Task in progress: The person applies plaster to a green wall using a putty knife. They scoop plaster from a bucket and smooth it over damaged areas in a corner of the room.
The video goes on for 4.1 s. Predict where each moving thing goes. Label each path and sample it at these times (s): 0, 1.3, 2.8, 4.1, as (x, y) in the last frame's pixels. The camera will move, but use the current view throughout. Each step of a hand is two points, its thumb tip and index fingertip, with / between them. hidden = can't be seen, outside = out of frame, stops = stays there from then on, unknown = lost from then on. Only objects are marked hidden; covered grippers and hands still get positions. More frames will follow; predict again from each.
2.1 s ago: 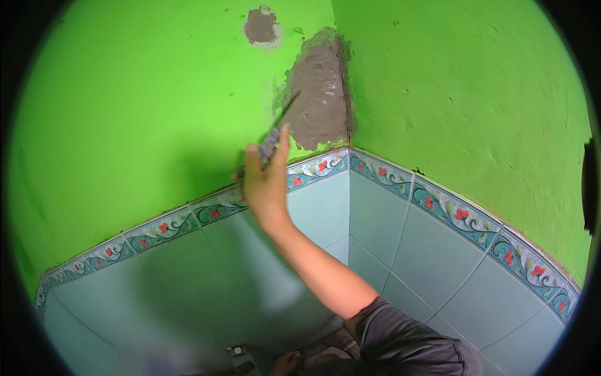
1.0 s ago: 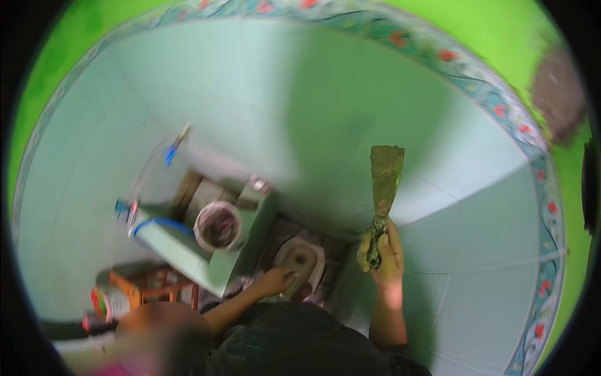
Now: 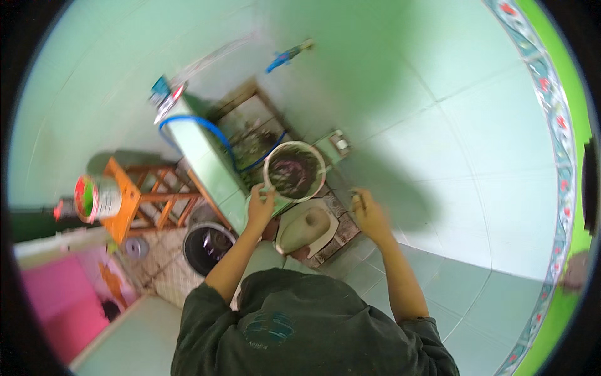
putty knife with patterned handle: (349, 188) (374, 242) stops
left hand: (272, 189)/(265, 185) (335, 212)/(337, 209) (342, 237)/(341, 230) (343, 240)/(340, 231)
right hand: (353, 201)/(354, 191) (369, 253)/(369, 249) (369, 256)/(367, 252) (367, 255)/(365, 252)

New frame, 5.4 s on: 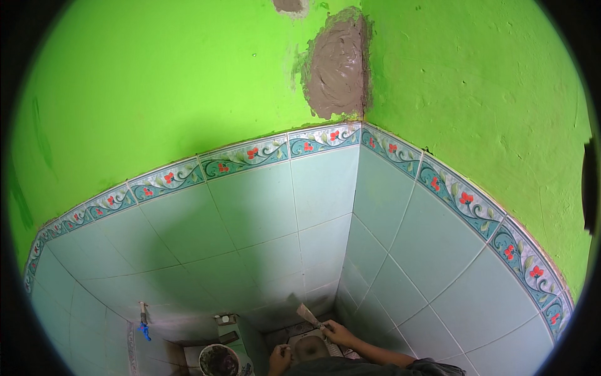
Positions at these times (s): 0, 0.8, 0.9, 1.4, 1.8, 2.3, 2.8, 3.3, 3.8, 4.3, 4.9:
putty knife with patterned handle: (315, 321) (313, 316) (312, 316) (309, 283) (327, 233) (395, 110) (382, 104) (371, 88) (364, 68) (360, 55) (355, 36)
left hand: (290, 347)/(288, 344) (289, 348)/(289, 348) (289, 348)/(289, 348) (275, 331)/(275, 331) (225, 280)/(227, 280) (171, 184)/(172, 174) (172, 164)/(174, 157) (173, 165)/(174, 158) stops
right hand: (321, 328)/(321, 328) (321, 325)/(321, 324) (321, 325)/(321, 324) (326, 296)/(320, 286) (342, 266)/(345, 255) (421, 120)/(424, 123) (391, 93)/(391, 100) (382, 71)/(380, 79) (374, 44)/(375, 53) (369, 27)/(372, 38) (356, 10)/(362, 20)

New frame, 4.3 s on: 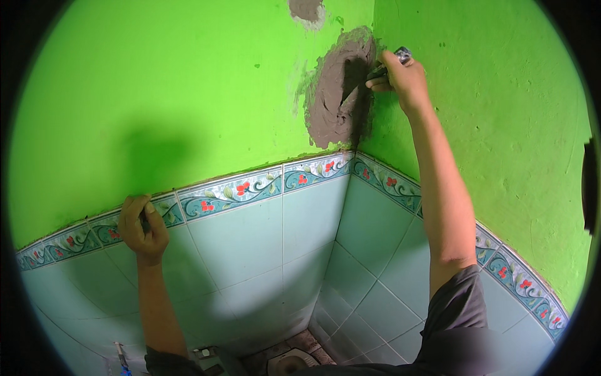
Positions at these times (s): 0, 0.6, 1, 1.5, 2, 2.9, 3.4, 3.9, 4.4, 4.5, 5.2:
putty knife with patterned handle: (366, 81) (361, 59) (361, 46) (377, 44) (369, 77) (353, 26) (355, 19) (381, 5) (369, 106) (360, 110) (360, 79)
right hand: (383, 53)/(382, 64) (368, 30)/(371, 42) (367, 15)/(372, 28) (390, 11)/(392, 26) (375, 46)/(380, 61) outside/(360, 6) outside/(363, 1) outside (379, 73)/(382, 87) (372, 79)/(374, 92) (378, 53)/(376, 65)

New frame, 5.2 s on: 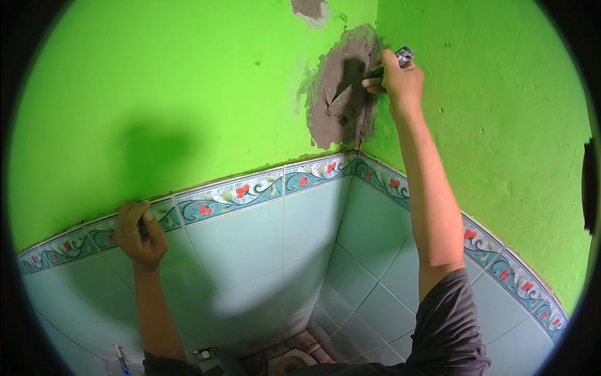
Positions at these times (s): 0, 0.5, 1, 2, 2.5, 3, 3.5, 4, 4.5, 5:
putty knife with patterned handle: (363, 80) (364, 64) (363, 49) (358, 23) (368, 22) (376, 51) (363, 66) (364, 40) (383, 30) (366, 106)
right hand: (382, 53)/(380, 65) (381, 39)/(381, 53) (375, 23)/(377, 37) outside/(365, 4) outside/(382, 1) (377, 15)/(382, 28) (363, 31)/(370, 48) (362, 4)/(370, 19) outside/(398, 3) (372, 70)/(378, 84)

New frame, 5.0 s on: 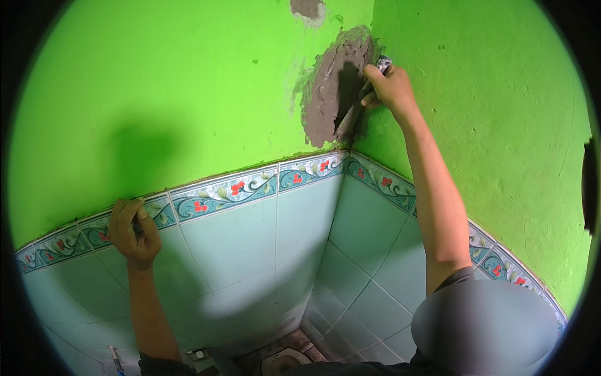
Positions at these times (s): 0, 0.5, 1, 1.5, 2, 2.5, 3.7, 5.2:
putty knife with patterned handle: (358, 103) (364, 87) (349, 73) (354, 97) (359, 80) (357, 55) (347, 79) (355, 31)
right hand: (365, 68)/(370, 82) (376, 47)/(378, 63) (357, 38)/(361, 50) (349, 64)/(359, 77) (361, 43)/(366, 56) (360, 19)/(365, 32) (362, 41)/(365, 57) outside/(364, 12)

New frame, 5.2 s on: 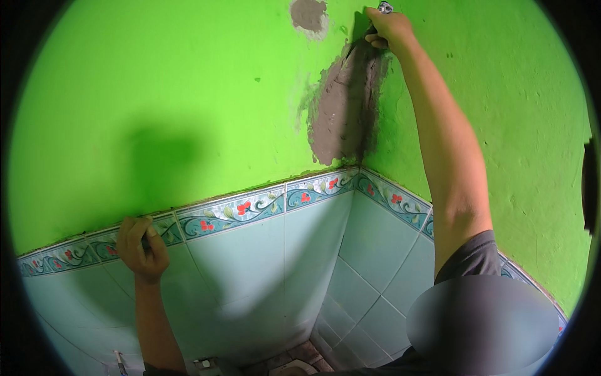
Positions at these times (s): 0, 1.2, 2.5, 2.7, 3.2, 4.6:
putty knife with patterned handle: (363, 43) (355, 51) (371, 35) (386, 64) (370, 87) (367, 77)
right hand: (365, 9)/(371, 23) (355, 16)/(363, 33) (380, 2)/(386, 21) (389, 21)/(398, 39) (367, 50)/(376, 67) (365, 44)/(374, 57)

